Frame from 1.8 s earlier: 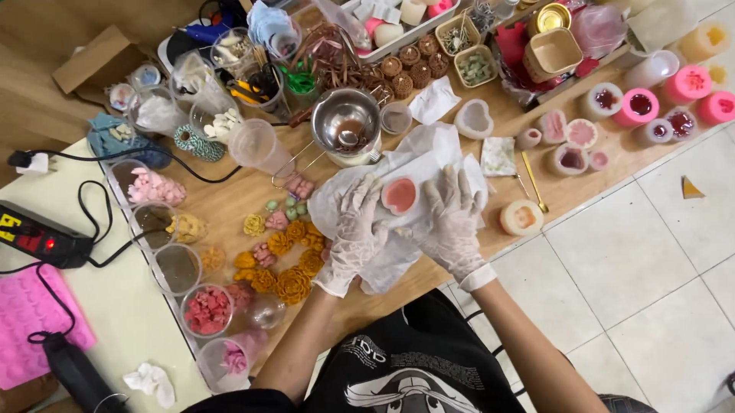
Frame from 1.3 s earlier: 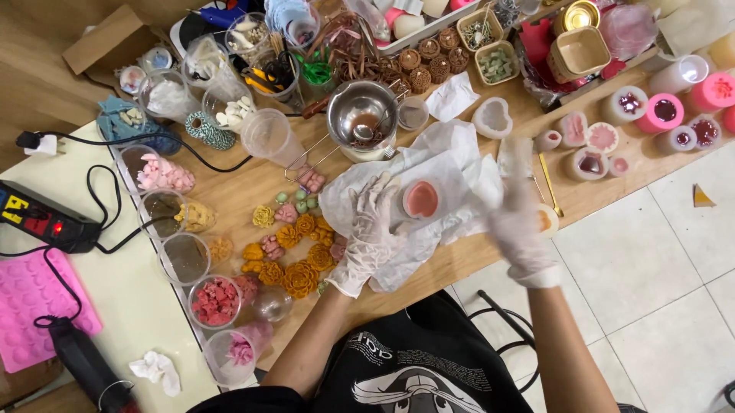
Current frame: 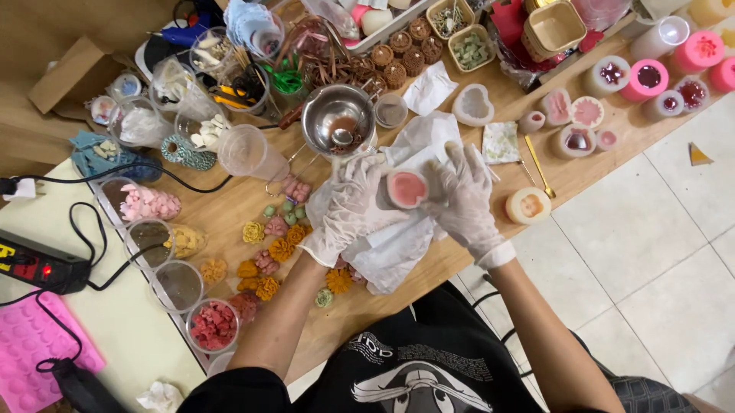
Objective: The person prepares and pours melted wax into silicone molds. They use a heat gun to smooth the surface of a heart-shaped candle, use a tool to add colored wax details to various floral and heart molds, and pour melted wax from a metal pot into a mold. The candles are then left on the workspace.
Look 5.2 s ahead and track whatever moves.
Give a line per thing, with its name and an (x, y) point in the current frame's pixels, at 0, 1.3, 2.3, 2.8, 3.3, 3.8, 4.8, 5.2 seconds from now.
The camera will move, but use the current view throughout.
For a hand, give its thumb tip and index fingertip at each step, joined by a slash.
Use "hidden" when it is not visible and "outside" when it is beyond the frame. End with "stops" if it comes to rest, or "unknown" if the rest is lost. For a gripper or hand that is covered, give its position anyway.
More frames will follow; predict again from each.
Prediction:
heart-shaped silicone mold with pink wax: (405, 188) (405, 188) (405, 188) (405, 188) (405, 188) (405, 188) (537, 178) (624, 150)
left hand: (405, 217)/(389, 168) (402, 212)/(380, 178) (408, 212)/(383, 158) (403, 216)/(378, 162) (404, 217)/(380, 162) (396, 217)/(387, 160) (532, 200)/(536, 148) (609, 162)/(622, 123)
right hand: (425, 207)/(431, 164) (417, 216)/(417, 168) (489, 168)/(510, 106) (471, 174)/(482, 105) (451, 181)/(456, 106) (400, 224)/(420, 166) (528, 209)/(560, 159) (619, 172)/(651, 133)

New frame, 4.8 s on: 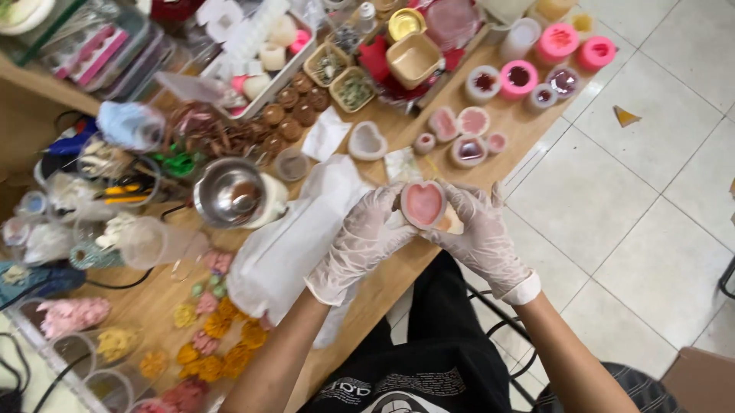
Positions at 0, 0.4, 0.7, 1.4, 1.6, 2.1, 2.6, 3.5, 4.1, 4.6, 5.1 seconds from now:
heart-shaped silicone mold with pink wax: (423, 204) (516, 146) (518, 136) (509, 140) (507, 138) (515, 126) stops
long gold spoon: (446, 179) (446, 179) (446, 179) (446, 179) (446, 179) (446, 179) (446, 179) (446, 179) (446, 179) (457, 180) (468, 181)
left hand: (418, 229)/(408, 180) (505, 161)/(504, 123) (513, 146)/(508, 112) (495, 136)/(494, 119) (492, 138)/(488, 124) (523, 69)/(517, 61) (394, 135)/(389, 125) (214, 359)/(213, 341) (305, 289)/(304, 273) (415, 230)/(412, 215) (428, 207)/(425, 193)
right hand: (423, 236)/(436, 182) (514, 169)/(532, 125) (522, 154)/(535, 117) (523, 148)/(537, 118) (525, 141)/(541, 113) (534, 131)/(547, 108) (539, 127)/(540, 118) (454, 189)/(461, 185) (445, 197)/(450, 194) (450, 196)/(450, 197) (473, 208)/(478, 207)

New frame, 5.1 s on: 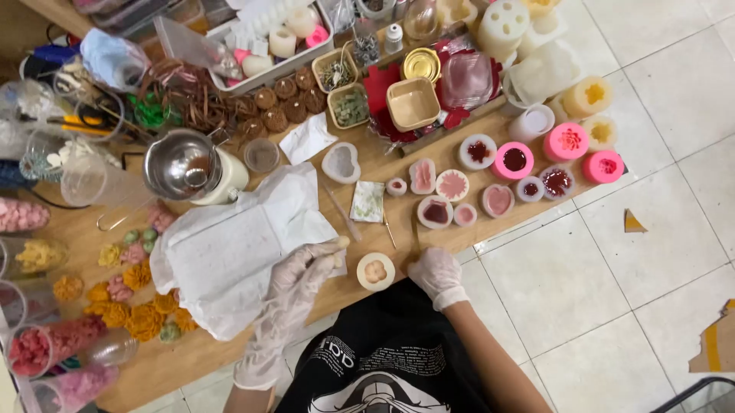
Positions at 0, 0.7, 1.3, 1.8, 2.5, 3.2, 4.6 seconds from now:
long gold spoon: (413, 235) (435, 217) (592, 86) (549, 85) (551, 87) (546, 89) (320, 81)
left hand: (332, 259)/(339, 242) (433, 244)/(434, 238) (514, 169)/(520, 166) (497, 159)/(503, 154) (500, 156)/(506, 153) (501, 156)/(505, 152) (317, 229)/(316, 216)
right hand: (411, 261)/(419, 261) (446, 260)/(448, 243) (606, 74)/(591, 89) (540, 78)/(538, 85) (543, 77)/(542, 90) (539, 82)/(540, 98) (340, 60)/(330, 72)

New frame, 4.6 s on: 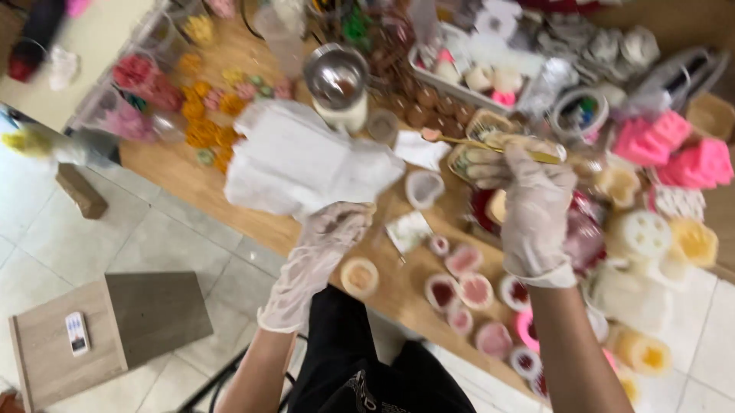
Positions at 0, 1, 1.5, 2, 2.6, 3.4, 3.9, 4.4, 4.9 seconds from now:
long gold spoon: (488, 146) (381, 122) (572, 351) outside outside (544, 308) (519, 281) stops
left hand: (363, 219)/(371, 210) (288, 117)/(300, 115) (404, 224)/(415, 218) (463, 341)/(471, 333) (458, 356)/(462, 349) (466, 333)/(467, 325) (452, 328)/(452, 320) stops
right hand: (513, 147)/(497, 145) (388, 139)/(389, 139) (597, 380)/(589, 376) outside outside (557, 309)/(548, 305) (527, 277)/(522, 275) (523, 278)/(520, 277) (524, 280)/(517, 280)

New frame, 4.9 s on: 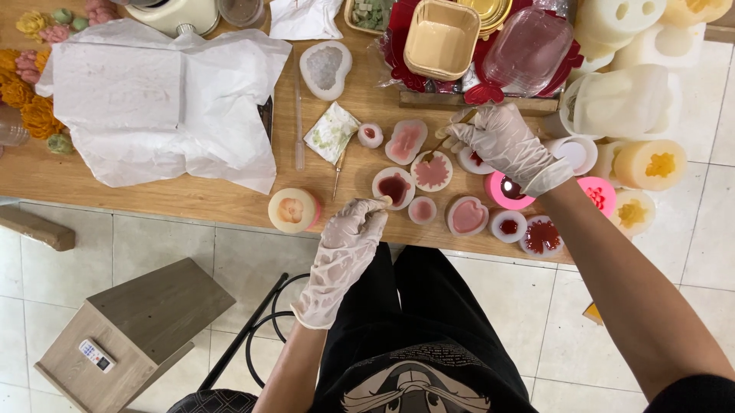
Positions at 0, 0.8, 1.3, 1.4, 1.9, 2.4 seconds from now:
long gold spoon: (449, 135) (454, 135) (490, 168) (483, 190) (476, 187) (471, 186)
left hand: (382, 216)/(382, 207) (380, 219)/(380, 208) (393, 195)/(400, 184) (405, 187)/(412, 176) (422, 176)/(422, 164) (418, 183)/(423, 167)
right hand: (452, 128)/(448, 132) (459, 123)/(459, 133) (506, 158)/(504, 158) (501, 177)/(496, 177) (482, 181)/(480, 182) (479, 181)/(477, 179)

